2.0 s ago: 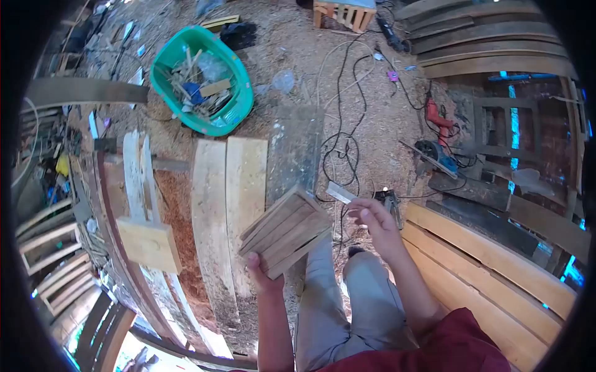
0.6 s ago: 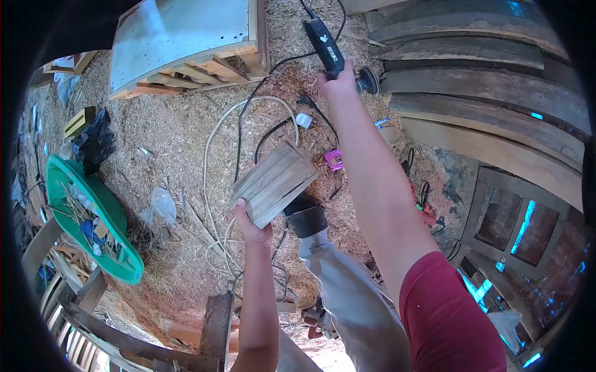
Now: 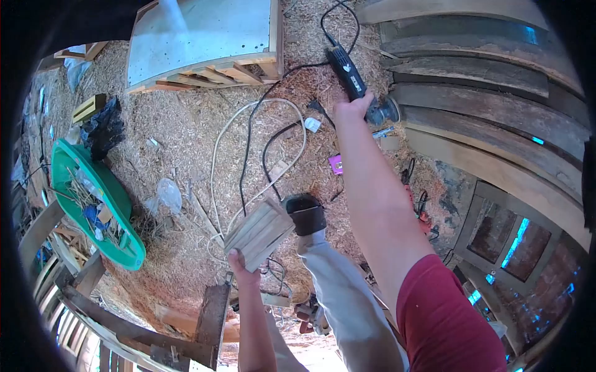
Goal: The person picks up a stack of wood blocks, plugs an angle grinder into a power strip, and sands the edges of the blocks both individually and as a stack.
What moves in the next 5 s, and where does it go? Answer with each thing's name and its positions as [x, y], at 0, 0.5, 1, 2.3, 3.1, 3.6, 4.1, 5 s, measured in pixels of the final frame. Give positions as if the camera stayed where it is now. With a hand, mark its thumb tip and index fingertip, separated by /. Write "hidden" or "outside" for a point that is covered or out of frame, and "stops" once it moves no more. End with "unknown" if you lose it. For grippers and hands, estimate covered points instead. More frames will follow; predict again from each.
stack of wood blocks: [260, 233] [266, 292] outside outside outside outside outside outside
black angle grinder: [352, 81] [399, 208] outside outside outside outside outside outside
left hand: [229, 251]/[238, 235] [238, 317]/[244, 291] outside outside outside outside outside outside
right hand: [372, 87]/[364, 107] [422, 200]/[421, 189] outside outside outside outside outside outside

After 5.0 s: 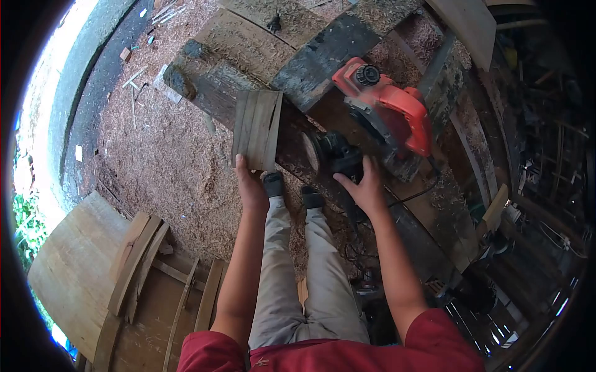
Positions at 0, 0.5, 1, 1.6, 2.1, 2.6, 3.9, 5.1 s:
black angle grinder: [343, 166] [354, 173] [352, 186] [428, 219] stops
red electric planer: [386, 110] [386, 110] [386, 110] [386, 110] [386, 110] [381, 106] [356, 334] [346, 280]
left hand: [235, 155]/[244, 146] [252, 204]/[261, 190] [260, 210]/[278, 194] [367, 214]/[371, 208] [354, 205]/[359, 200] [282, 211]/[295, 202] [348, 299]/[347, 296] [367, 282]/[362, 280]
right hand: [335, 177]/[362, 153] [364, 191]/[382, 172] [352, 208]/[370, 189] [425, 224]/[433, 223] [438, 217]/[449, 213] [398, 121]/[404, 107] [351, 344]/[354, 342] [349, 282]/[348, 282]

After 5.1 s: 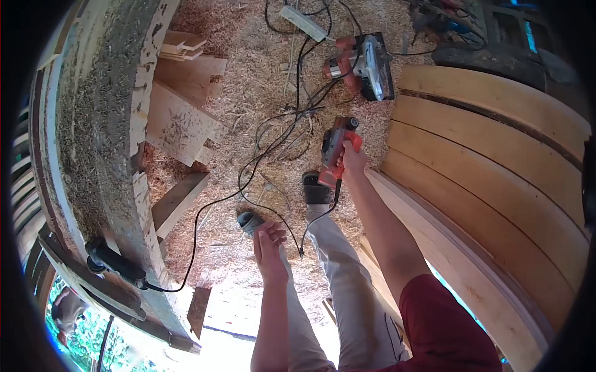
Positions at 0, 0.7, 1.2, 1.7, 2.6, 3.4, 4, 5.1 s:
red electric planer: [339, 152] [342, 130] [342, 128] [337, 133] stops
white power strip: [304, 23] [304, 23] [304, 23] [303, 23] [307, 5] [295, 14] [285, 22] [278, 25]
black power cord with plug: hidden hidden hidden hidden [316, 8] [314, 20] [305, 31] [300, 29]
left hand: [259, 231]/[271, 222] [251, 220]/[262, 208] outside/[261, 4] [279, 39]/[286, 47] [288, 30]/[291, 35] [312, 20]/[317, 30] [301, 31]/[306, 45] [300, 29]/[301, 40]
right hand: [344, 141]/[344, 145] [333, 135]/[337, 134] [347, 133]/[351, 131] [313, 30]/[321, 25] outside/[316, 10] outside/[305, 10] [298, 1]/[304, 26] outside/[293, 27]

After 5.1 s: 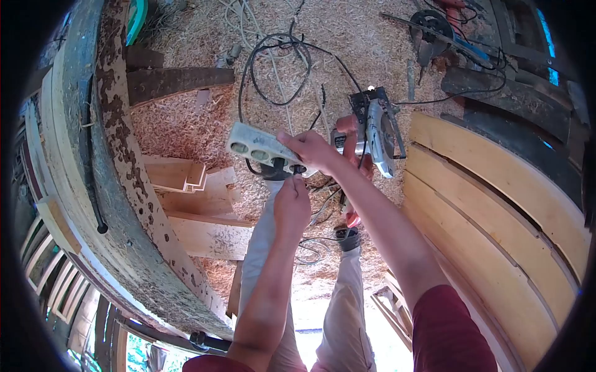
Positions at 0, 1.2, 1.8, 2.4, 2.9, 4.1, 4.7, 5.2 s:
white power strip: [271, 151] [304, 137] [292, 118] stops
black power cord with plug: [298, 172] hidden [298, 172] [268, 309] outside [290, 349] [295, 346] [299, 339]
left hand: [298, 176]/[304, 186] [335, 202]/[338, 217] [309, 197]/[307, 185] outside/[322, 364] outside [294, 371]/[295, 366] [301, 367]/[301, 363] [311, 360]/[308, 356]
right hand: [274, 135]/[289, 161] [298, 130]/[319, 137] [312, 105]/[316, 96] [405, 288]/[399, 281] [349, 324]/[355, 299] outside outside outside

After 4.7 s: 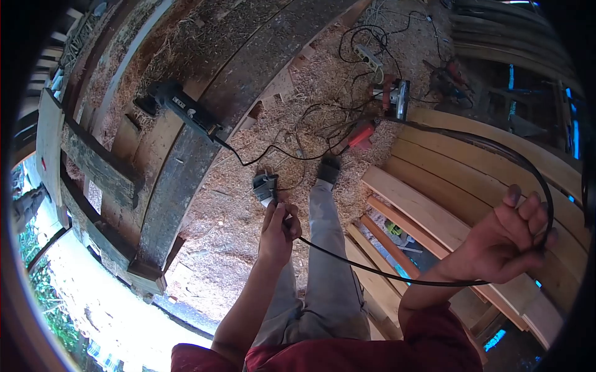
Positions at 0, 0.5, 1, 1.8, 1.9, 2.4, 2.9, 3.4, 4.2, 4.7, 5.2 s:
black angle grinder: [186, 110] [186, 110] [186, 110] [186, 110] [186, 110] [186, 110] [186, 110] [178, 101] [143, 174] [161, 212] [158, 273]
black power cord with plug: [273, 186] [284, 179] [304, 131] [336, 73] [336, 73] [336, 73] hidden hidden hidden hidden hidden
left hand: [279, 205]/[286, 195] [300, 200]/[302, 188] [331, 133]/[330, 132] [347, 86]/[338, 84] [340, 102]/[332, 102] [307, 133]/[306, 133] [243, 162]/[244, 148] [166, 214]/[169, 200] [209, 212]/[195, 206] [231, 239]/[244, 229] [220, 281]/[218, 262]
right hand: [540, 267]/[554, 236] [446, 92]/[428, 72] [364, 159]/[360, 163] [380, 156]/[374, 157] [377, 156]/[372, 157] [367, 146]/[361, 147] [272, 101]/[266, 102] [181, 125]/[195, 103] [139, 188]/[147, 182] [175, 234]/[178, 222] [177, 284]/[169, 268]

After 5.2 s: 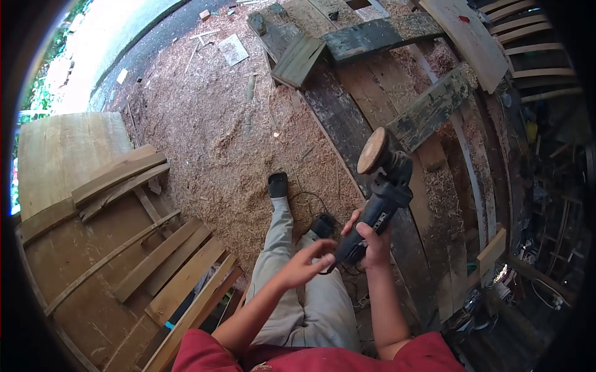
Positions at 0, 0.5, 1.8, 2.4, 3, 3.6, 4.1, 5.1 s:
stack of wood blocks: [299, 61] [299, 61] [302, 58] [301, 60] [302, 72] [299, 39] [300, 37] [301, 32]
black angle grinder: [377, 209] [361, 168] [375, 106] [375, 101] [365, 67] stops
left hand: [331, 255]/[336, 245] [303, 94]/[272, 67] [310, 73]/[289, 41] [294, 48]/[288, 50] [284, 51]/[283, 72] [277, 21]/[286, 28] [278, 11]/[292, 16] [296, 16]/[300, 19]
right hand: [358, 225]/[365, 208] [342, 181]/[351, 174] [358, 115]/[372, 116] [368, 116]/[385, 115] [310, 56]/[312, 63] [286, 46]/[308, 25] [287, 54]/[315, 31] [313, 24]/[320, 28]

